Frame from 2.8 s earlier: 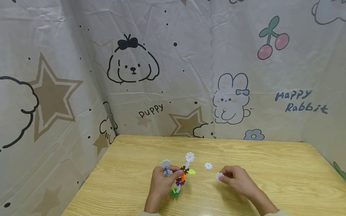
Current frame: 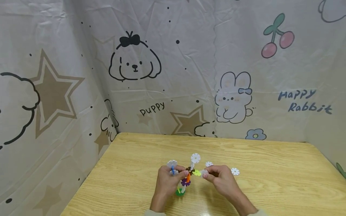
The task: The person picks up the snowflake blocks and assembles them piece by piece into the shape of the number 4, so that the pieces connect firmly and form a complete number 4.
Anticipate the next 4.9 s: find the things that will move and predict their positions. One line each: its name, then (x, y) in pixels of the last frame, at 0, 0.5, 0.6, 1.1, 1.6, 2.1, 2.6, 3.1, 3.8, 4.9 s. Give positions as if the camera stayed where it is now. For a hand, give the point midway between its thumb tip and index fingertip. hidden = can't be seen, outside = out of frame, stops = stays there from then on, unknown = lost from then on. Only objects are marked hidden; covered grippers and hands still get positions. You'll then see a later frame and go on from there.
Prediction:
multicolored snowflake block assembly: (186, 178) (187, 178) (186, 178) (186, 177) (188, 177) (187, 177) (188, 176) (188, 178) (189, 178) (191, 169)
white snowflake block: (204, 173) (204, 174) (204, 174) (204, 174) (207, 175) (204, 178) (204, 178) (202, 183) (201, 186) (202, 182)
white snowflake block: (196, 158) (196, 159) (196, 159) (196, 158) (200, 158) (201, 161) (204, 162) hidden hidden hidden
left hand: (187, 169) (188, 170) (188, 170) (187, 169) (190, 169) (189, 170) (190, 171) (191, 174) (191, 175) (183, 161)
right hand: (201, 172) (201, 173) (201, 174) (201, 173) (203, 174) (208, 167) (207, 159) (197, 166) (197, 175) (200, 169)

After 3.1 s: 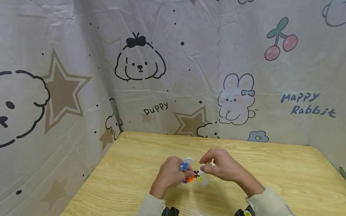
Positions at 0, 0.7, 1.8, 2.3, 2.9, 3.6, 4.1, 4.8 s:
multicolored snowflake block assembly: (190, 176) (191, 176) (193, 167) (194, 160) (190, 162) (187, 164) (186, 165) (180, 165)
white snowflake block: (203, 181) (203, 185) (203, 180) (204, 176) (199, 175) (195, 178) (193, 179) (185, 179)
left hand: (193, 172) (192, 173) (185, 159) (180, 161) (191, 166) (192, 167) (190, 167) (184, 168)
right hand: (199, 164) (198, 173) (202, 168) (204, 162) (200, 162) (198, 165) (196, 165) (203, 155)

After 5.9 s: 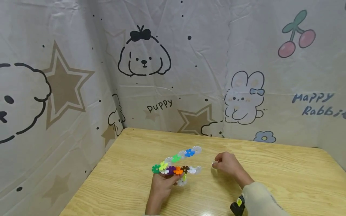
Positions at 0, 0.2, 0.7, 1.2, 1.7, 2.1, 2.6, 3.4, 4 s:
multicolored snowflake block assembly: (177, 167) (177, 167) (177, 167) (179, 168) (180, 167) (183, 167) (185, 166) (188, 167) (189, 167)
white snowflake block: (182, 182) (182, 182) (182, 182) (183, 181) (184, 181) (186, 181) (188, 181) (193, 181) (194, 180)
white snowflake block: (214, 164) (214, 164) (214, 164) (216, 166) (218, 165) (217, 163) (212, 159) (206, 160) (202, 160)
left hand: (180, 169) (180, 169) (180, 168) (181, 167) (183, 169) (185, 168) (188, 167) (192, 165) (193, 165)
right hand: (212, 162) (213, 164) (214, 164) (216, 166) (217, 165) (217, 164) (215, 163) (206, 162) (204, 163)

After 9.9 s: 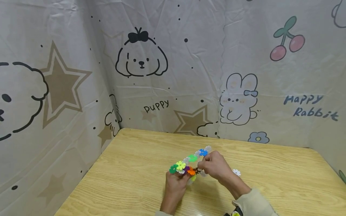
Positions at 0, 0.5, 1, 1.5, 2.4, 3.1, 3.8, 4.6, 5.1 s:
multicolored snowflake block assembly: (190, 167) (189, 168) (188, 165) (184, 164) (182, 165) (180, 166) (181, 166) (185, 167) (186, 168)
white snowflake block: (191, 181) (190, 182) (190, 179) (186, 179) (185, 181) (184, 181) (185, 182) (187, 183) (188, 184)
white snowflake block: (237, 173) (237, 173) (237, 173) (237, 173) (236, 173) (235, 172) (236, 172) (221, 161) (213, 160)
left hand: (192, 169) (191, 169) (192, 164) (187, 165) (186, 167) (184, 167) (185, 168) (188, 168) (190, 169)
right hand: (203, 167) (202, 168) (199, 167) (216, 160) (234, 166) (234, 171) (234, 171) (218, 162) (211, 160)

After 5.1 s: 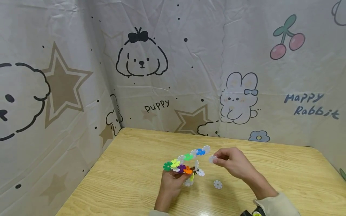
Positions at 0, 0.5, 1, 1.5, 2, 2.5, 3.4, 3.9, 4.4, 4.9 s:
white snowflake block: (213, 159) (208, 157) (205, 159) (203, 160) (203, 160) (203, 161) (202, 161) (201, 161) (197, 159) (195, 157)
right hand: (211, 159) (207, 157) (205, 158) (202, 159) (203, 159) (204, 161) (204, 161) (203, 159) (210, 161) (214, 168)

